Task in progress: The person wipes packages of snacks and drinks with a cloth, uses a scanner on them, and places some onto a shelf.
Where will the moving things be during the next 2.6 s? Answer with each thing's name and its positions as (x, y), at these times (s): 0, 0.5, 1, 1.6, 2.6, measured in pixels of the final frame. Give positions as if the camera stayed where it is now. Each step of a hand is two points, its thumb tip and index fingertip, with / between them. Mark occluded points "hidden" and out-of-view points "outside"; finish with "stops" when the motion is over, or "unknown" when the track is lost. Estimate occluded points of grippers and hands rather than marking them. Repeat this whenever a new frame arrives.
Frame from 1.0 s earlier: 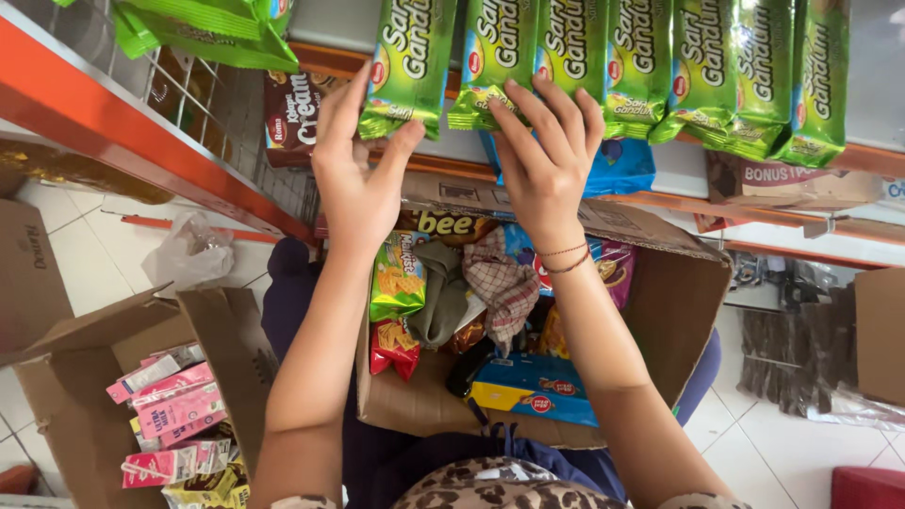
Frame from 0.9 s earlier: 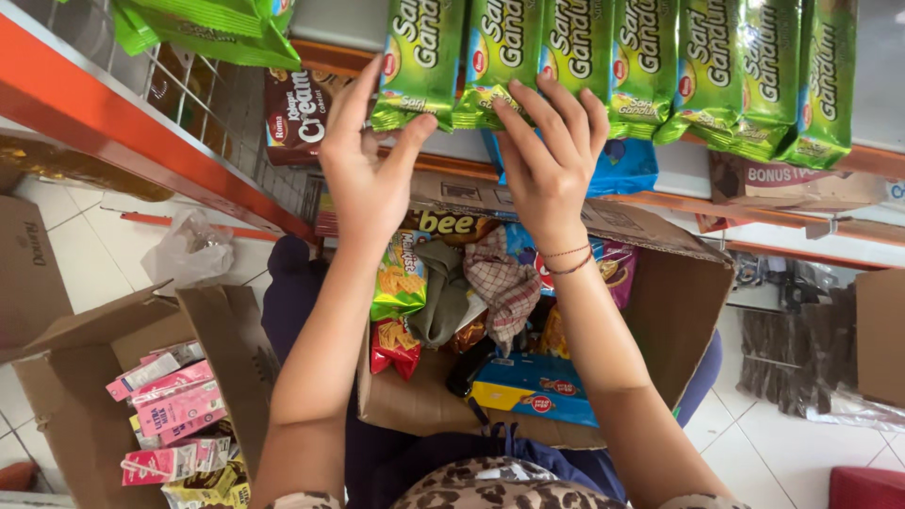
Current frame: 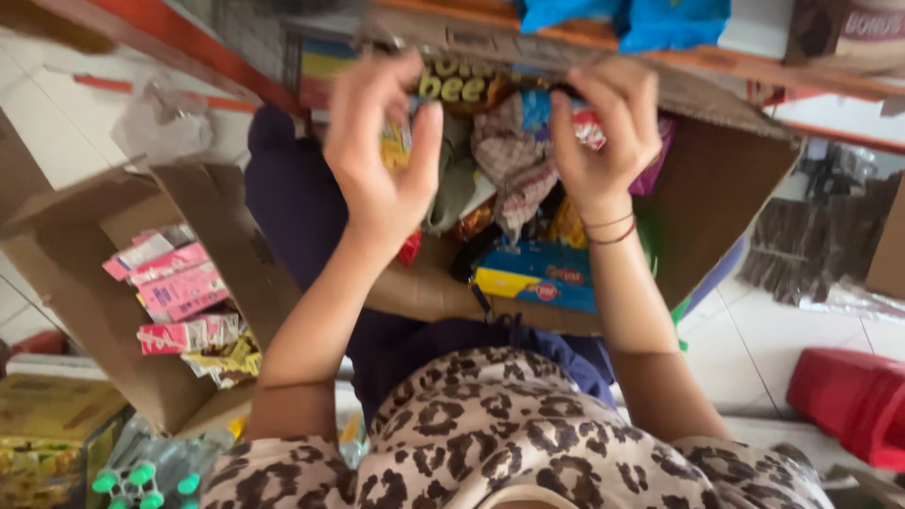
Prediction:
red and white checkered cloth: (512, 167) (510, 129) (490, 191) (528, 206) (528, 206)
olive green cloth: (454, 177) (453, 121) (468, 119) (491, 138) (491, 138)
cardboard box of assorted snacks: (544, 191) (544, 191) (544, 191) (570, 167) (605, 158)
left hand: (428, 108)/(412, 73) (453, 191)/(461, 147) (450, 179)/(461, 146) (353, 122)/(332, 128) (392, 122)/(364, 142)
right hand: (559, 98)/(575, 77) (513, 175)/(540, 114) (482, 255)/(472, 205) (707, 167)/(736, 164) (693, 158)/(705, 178)

